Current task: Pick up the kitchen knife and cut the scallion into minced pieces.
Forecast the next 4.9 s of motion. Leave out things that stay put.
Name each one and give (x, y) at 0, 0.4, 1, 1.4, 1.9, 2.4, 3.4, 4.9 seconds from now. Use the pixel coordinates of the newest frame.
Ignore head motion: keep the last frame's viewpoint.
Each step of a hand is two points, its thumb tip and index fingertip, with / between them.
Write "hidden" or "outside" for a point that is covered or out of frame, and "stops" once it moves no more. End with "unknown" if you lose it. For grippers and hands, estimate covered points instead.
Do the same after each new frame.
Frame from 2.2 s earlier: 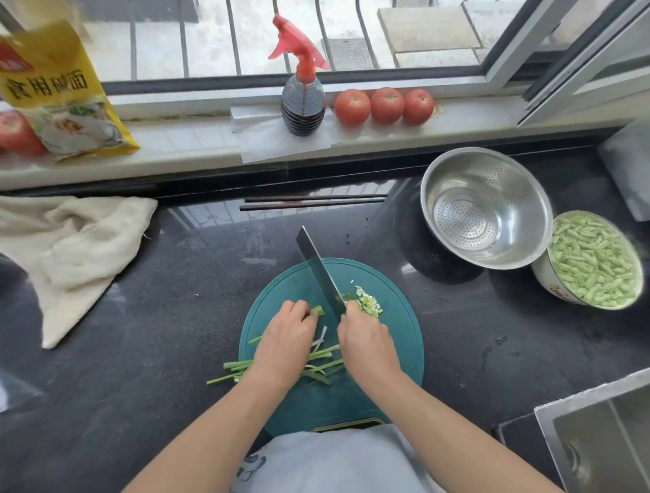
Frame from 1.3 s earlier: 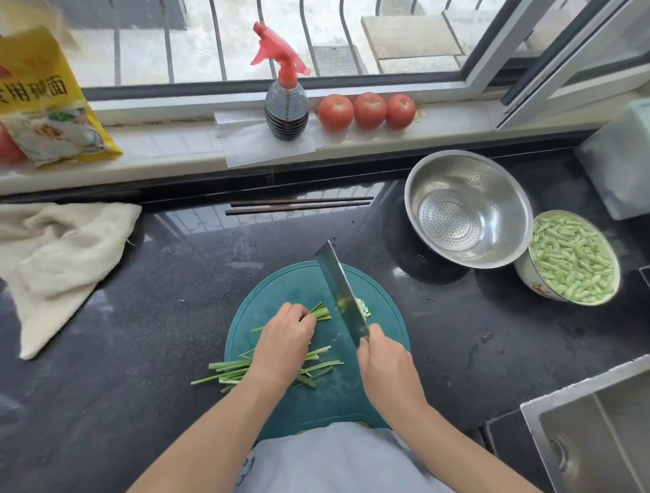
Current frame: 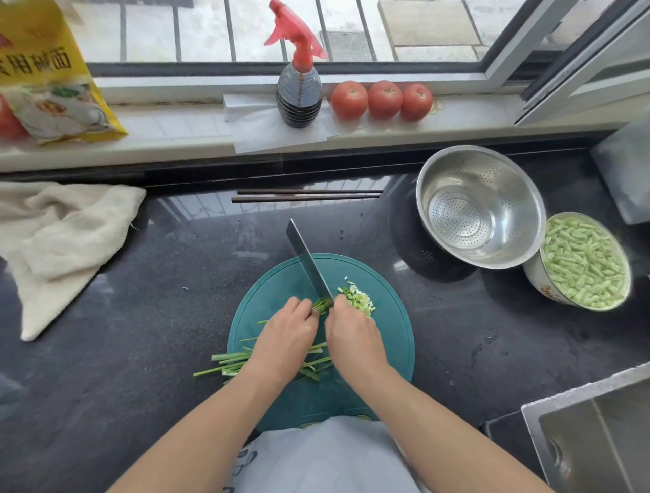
steel kitchen cleaver: (311, 265) (327, 280) (316, 264) (324, 288) (323, 266) (303, 271) (329, 292) (345, 281)
left hand: (300, 338)/(309, 326) (301, 332)/(308, 323) (301, 332)/(308, 321) (302, 334)/(309, 323) (301, 336)/(309, 322) (299, 340)/(306, 335) (297, 332)/(306, 326) (300, 330)/(309, 310)
right hand: (335, 309)/(337, 317) (350, 326)/(353, 336) (337, 307)/(342, 317) (347, 332)/(351, 344) (344, 311)/(347, 322) (329, 315)/(331, 324) (350, 335)/(352, 347) (365, 325)/(366, 334)

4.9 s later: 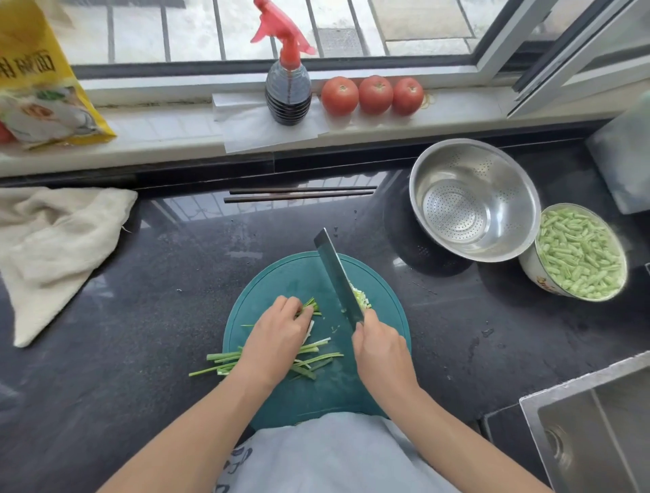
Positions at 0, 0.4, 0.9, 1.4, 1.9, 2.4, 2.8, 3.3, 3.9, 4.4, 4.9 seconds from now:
steel kitchen cleaver: (339, 278) (314, 281) (335, 270) (328, 286) (341, 268) (308, 271) (328, 280) (299, 258) (303, 281) (324, 270) (299, 255)
left hand: (296, 329)/(305, 309) (296, 332)/(301, 323) (289, 332)/(301, 307) (298, 325)/(308, 312) (300, 327)/(308, 311) (295, 333)/(301, 330) (296, 328)/(304, 312) (289, 333)/(294, 330) (291, 310)/(293, 315) (296, 304)/(299, 310) (297, 304)/(299, 309)
right hand: (361, 322)/(362, 331) (336, 325)/(340, 335) (355, 312)/(356, 318) (351, 330)/(353, 343) (358, 311)/(358, 318) (334, 315)/(336, 323) (350, 325)/(353, 336) (322, 298)/(326, 307) (331, 326)/(334, 335) (347, 315)/(351, 327) (322, 295)/(327, 306)

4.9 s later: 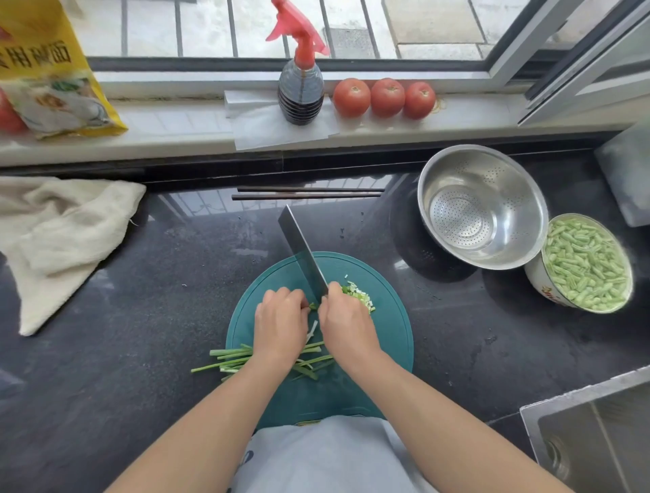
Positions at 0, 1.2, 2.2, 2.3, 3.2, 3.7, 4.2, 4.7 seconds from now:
steel kitchen cleaver: (305, 255) (332, 280) (327, 285) (324, 282) (313, 263) (327, 271) (326, 276) (335, 280)
left hand: (300, 304)/(302, 309) (304, 316)/(301, 300) (315, 299)/(314, 304) (314, 300)/(313, 305) (304, 300)/(305, 299) (297, 298)/(300, 296) (282, 312)/(290, 306) (299, 300)/(298, 303)
right hand: (326, 296)/(330, 307) (356, 323)/(361, 334) (350, 330)/(353, 343) (345, 326)/(349, 337) (332, 310)/(335, 319) (346, 317)/(349, 329) (345, 322)/(348, 335) (354, 325)/(356, 336)

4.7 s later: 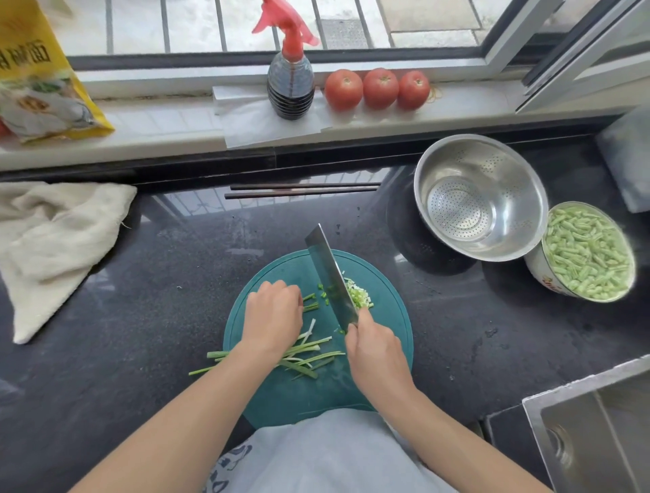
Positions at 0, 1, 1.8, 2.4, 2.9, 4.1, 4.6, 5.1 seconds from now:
steel kitchen cleaver: (332, 278) (309, 251) (312, 251) (309, 282) (308, 261) (320, 261) (298, 256) (322, 268)
right hand: (353, 323)/(355, 334) (329, 295)/(333, 305) (333, 294)/(337, 304) (335, 325)/(342, 337) (331, 303)/(337, 313) (345, 307)/(349, 316) (323, 297)/(328, 305) (345, 312)/(351, 322)

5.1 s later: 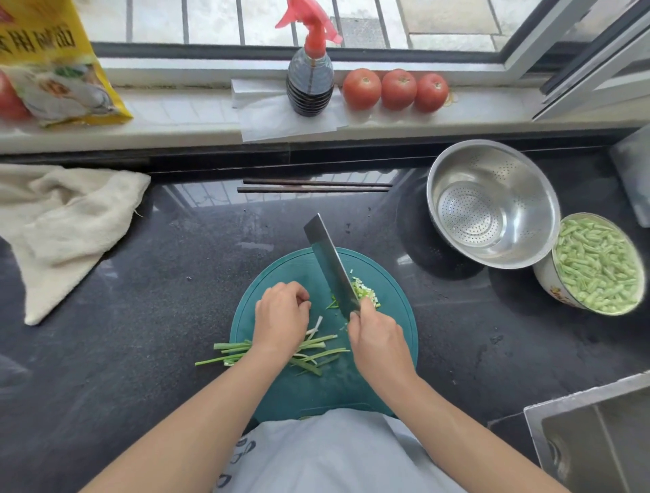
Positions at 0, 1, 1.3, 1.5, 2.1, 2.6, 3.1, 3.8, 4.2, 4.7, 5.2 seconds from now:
steel kitchen cleaver: (332, 266) (336, 276) (316, 263) (326, 259) (315, 294) (377, 284) (373, 280) (312, 289) (300, 269) (333, 265) (347, 266)
bunch of long scallion stalks: (292, 354) (289, 352) (290, 353) (290, 357) (265, 375) (253, 378) stops
left hand: (306, 299)/(307, 300) (287, 335)/(291, 328) (299, 349)/(290, 331) (306, 361)/(293, 333) (281, 372)/(283, 371) (311, 301)/(307, 295) (318, 288)/(319, 299) (294, 300)/(296, 302) (298, 301)/(300, 309) (296, 298)/(301, 307) (300, 302)/(299, 294)
right hand: (353, 311)/(358, 321) (364, 319)/(368, 330) (345, 305)/(347, 313) (349, 299)/(354, 310) (343, 334)/(351, 348) (395, 336)/(408, 353) (393, 328)/(400, 346) (336, 333)/(342, 349) (324, 313)/(330, 324) (354, 308)/(358, 319) (368, 312)/(369, 324)

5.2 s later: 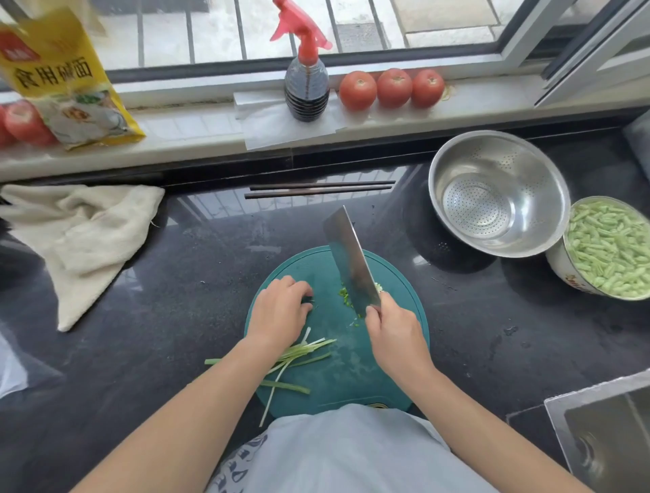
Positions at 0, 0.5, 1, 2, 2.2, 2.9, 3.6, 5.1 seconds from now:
steel kitchen cleaver: (351, 262) (357, 266) (361, 271) (362, 282) (367, 284) (361, 283) (363, 297) (353, 315)
bunch of long scallion stalks: (279, 360) (279, 360) (279, 360) (279, 360) (279, 360) (279, 360) (273, 374) (282, 368)
left hand: (309, 300)/(308, 293) (290, 271)/(286, 274) (269, 267)/(282, 264) (257, 302)/(266, 300) (308, 308)/(306, 309) (272, 277)/(277, 274) (289, 396)/(287, 343) (298, 368)/(280, 342)
right hand: (374, 306)/(375, 317) (378, 309)/(382, 323) (383, 313)/(386, 329) (382, 326)/(386, 342) (391, 329)/(396, 346) (384, 326)/(388, 341) (388, 341)/(394, 359) (378, 359)/(386, 375)

